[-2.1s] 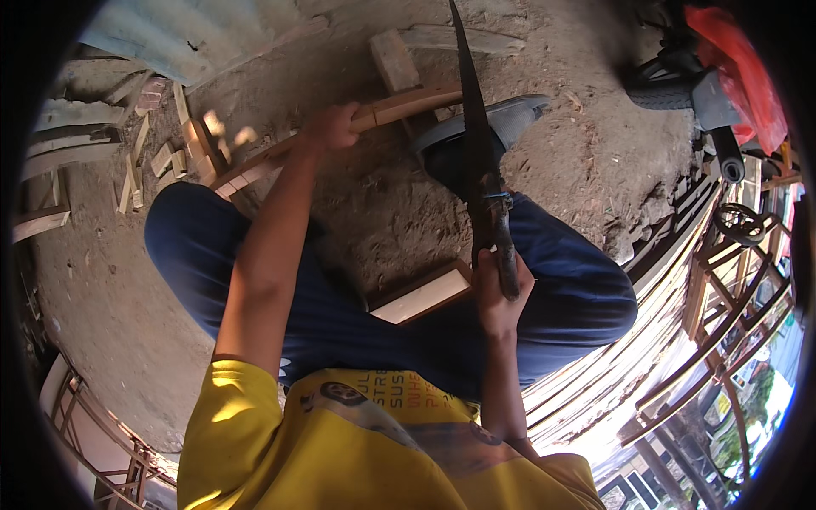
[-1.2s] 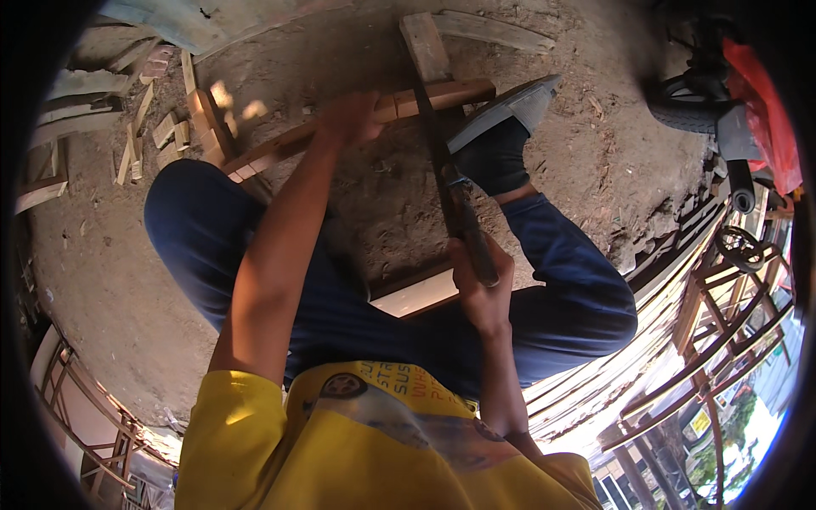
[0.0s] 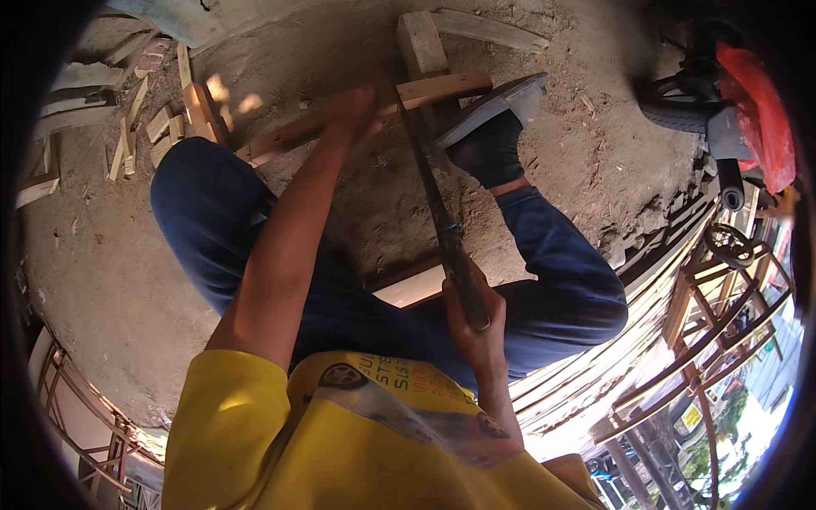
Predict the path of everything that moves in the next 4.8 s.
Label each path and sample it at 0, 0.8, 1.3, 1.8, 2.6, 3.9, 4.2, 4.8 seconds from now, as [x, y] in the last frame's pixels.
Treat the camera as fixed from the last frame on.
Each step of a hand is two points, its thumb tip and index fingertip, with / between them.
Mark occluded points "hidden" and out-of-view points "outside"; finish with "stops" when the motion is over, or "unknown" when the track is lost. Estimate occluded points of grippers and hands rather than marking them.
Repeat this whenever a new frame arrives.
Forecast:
hand saw: [444, 219] [448, 238] [448, 250] [441, 229] [445, 247] [455, 251] [454, 263] [434, 230]
right hand: [450, 281]/[451, 292] [453, 304]/[453, 304] [451, 321]/[452, 323] [448, 304]/[448, 311] [448, 313]/[448, 314] [462, 304]/[463, 304] [457, 331]/[458, 332] [446, 312]/[446, 306]

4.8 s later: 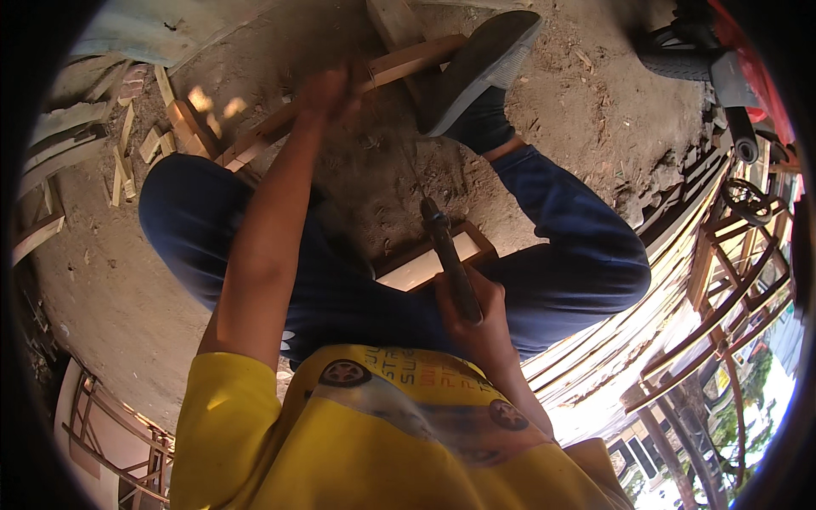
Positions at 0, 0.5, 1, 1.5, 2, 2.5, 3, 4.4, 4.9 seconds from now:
hand saw: [426, 204] [456, 241] [422, 177] [437, 239] [428, 215] [425, 172] [453, 229] [446, 236] [437, 200]
curved wooden strip: [331, 92] [329, 90] [335, 91] [320, 85] [315, 89] [334, 89] [339, 91] [334, 89] [333, 89]
right hand: [448, 290]/[448, 283] [468, 310]/[470, 308] [440, 264]/[438, 262] [450, 311]/[453, 317] [441, 285]/[441, 276] [439, 258]/[439, 255] [460, 294]/[462, 298] [450, 298]/[451, 292] [449, 268]/[448, 267]

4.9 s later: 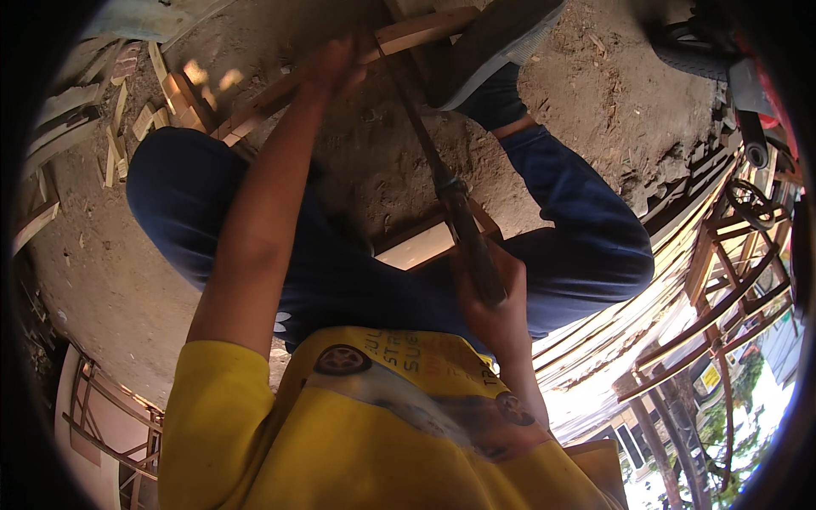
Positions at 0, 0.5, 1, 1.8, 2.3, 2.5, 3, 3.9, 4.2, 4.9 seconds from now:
hand saw: [442, 176] [435, 172] [456, 227] [433, 159] [452, 206] [460, 222] [527, 111] [463, 91] [465, 92] [435, 91]
curved wooden strip: [334, 61] [332, 62] [330, 59] [334, 60] [332, 57] [328, 59] [328, 60] [319, 51] [335, 40] [332, 63]
left hand: [359, 69]/[350, 47] [356, 68]/[347, 47] [355, 69]/[345, 47] [360, 70]/[349, 48] [357, 64]/[349, 43] [355, 67]/[347, 46] [354, 66]/[342, 46] [344, 56]/[342, 24] [356, 52]/[360, 23] [368, 64]/[353, 34]
right hand: [453, 248]/[452, 247] [449, 259]/[455, 260] [462, 288]/[463, 289] [458, 260]/[452, 249] [457, 286]/[459, 289] [479, 314]/[481, 309] [525, 200]/[525, 200] [475, 163]/[474, 171] [476, 165]/[476, 174] [452, 168]/[460, 183]

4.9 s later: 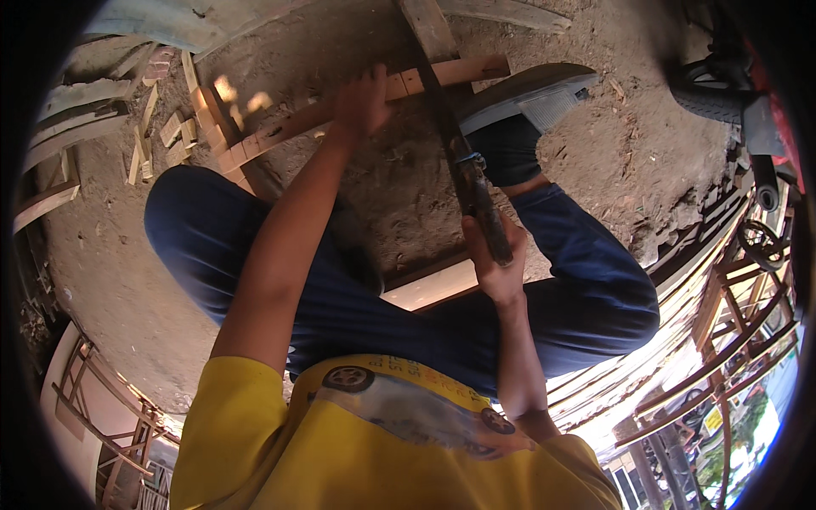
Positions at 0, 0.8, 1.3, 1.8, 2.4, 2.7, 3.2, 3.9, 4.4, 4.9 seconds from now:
hand saw: [455, 143] [438, 144] [434, 126] [438, 144] [471, 245] [453, 224] [487, 218] [456, 111] [437, 122] [440, 121]
curved wooden strip: [360, 99] [362, 99] [366, 96] [364, 93] [359, 84] [355, 84] [359, 91] [356, 94] [359, 100] [359, 104]
left hand: [394, 104]/[381, 72] [399, 100]/[385, 78] [397, 101]/[387, 83] [395, 105]/[384, 85] [383, 93]/[370, 74] [384, 95]/[368, 78] [388, 101]/[378, 82] [396, 100]/[382, 81] [403, 102]/[389, 88] [402, 106]/[385, 94]
right hand: [465, 221]/[473, 235] [450, 214]/[456, 223] [442, 186]/[451, 200] [449, 212]/[454, 228] [473, 306]/[475, 315] [465, 286]/[467, 294] [487, 296]/[490, 308] [457, 172]/[457, 182] [446, 186]/[451, 204] [449, 184]/[450, 198]

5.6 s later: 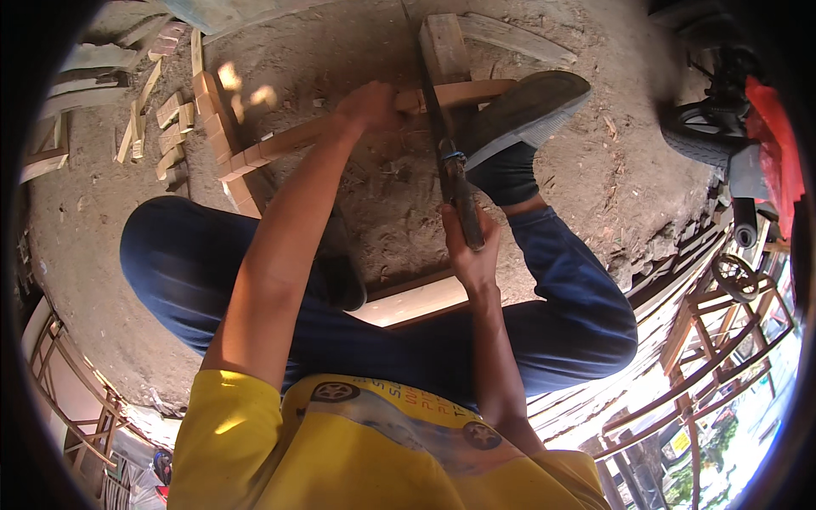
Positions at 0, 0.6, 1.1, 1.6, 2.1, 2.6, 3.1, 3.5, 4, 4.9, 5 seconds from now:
hand saw: [445, 144] [456, 215] [443, 150] [448, 184] [469, 256] [458, 212] [449, 193] [457, 210] [466, 246] [437, 184] [452, 208]
right hand: [446, 207]/[448, 222] [455, 265]/[457, 274] [453, 225]/[456, 239] [459, 253]/[461, 265] [475, 310]/[478, 322] [467, 280]/[468, 291] [460, 273]/[461, 285] [465, 272]/[464, 283] [468, 294]/[467, 297] [445, 255]/[448, 267] [460, 271]/[463, 284]

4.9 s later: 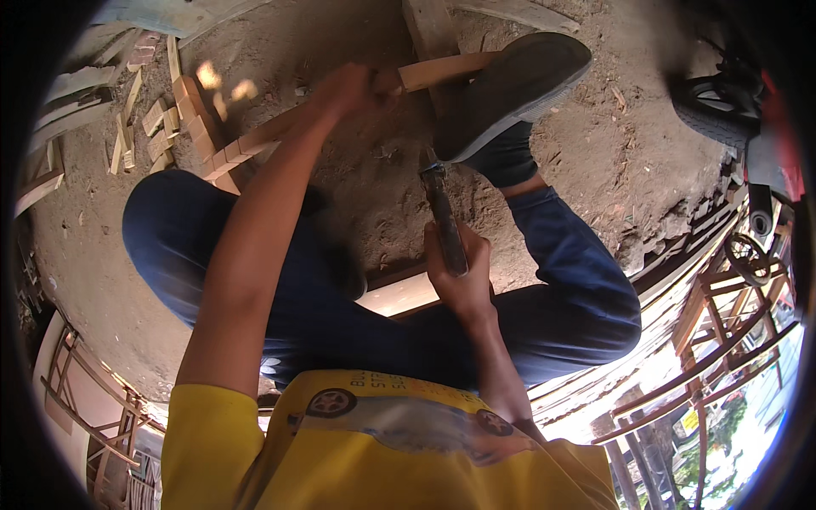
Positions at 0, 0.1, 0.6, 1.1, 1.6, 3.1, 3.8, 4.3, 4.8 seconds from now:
hand saw: [430, 166] [448, 191] [463, 231] [450, 174] [445, 173] [458, 228] [449, 212] [433, 230] [433, 176]
curved wooden strip: [347, 94] [346, 92] [352, 89] [348, 91] [355, 93] [349, 88] [348, 88] [337, 89] [334, 81]
left hand: [396, 95]/[376, 82] [394, 91]/[372, 79] [396, 95]/[376, 86] [399, 96]/[379, 83] [396, 100]/[377, 86] [391, 92]/[375, 76] [390, 89]/[373, 74] [381, 93]/[370, 73] [376, 89]/[364, 63]
right hand: [441, 243]/[445, 255] [458, 259]/[461, 272] [470, 301]/[472, 312] [463, 250]/[466, 258] [445, 246]/[451, 259] [460, 295]/[462, 302] [450, 293]/[457, 306] [430, 322]/[433, 322] [432, 269]/[442, 229]

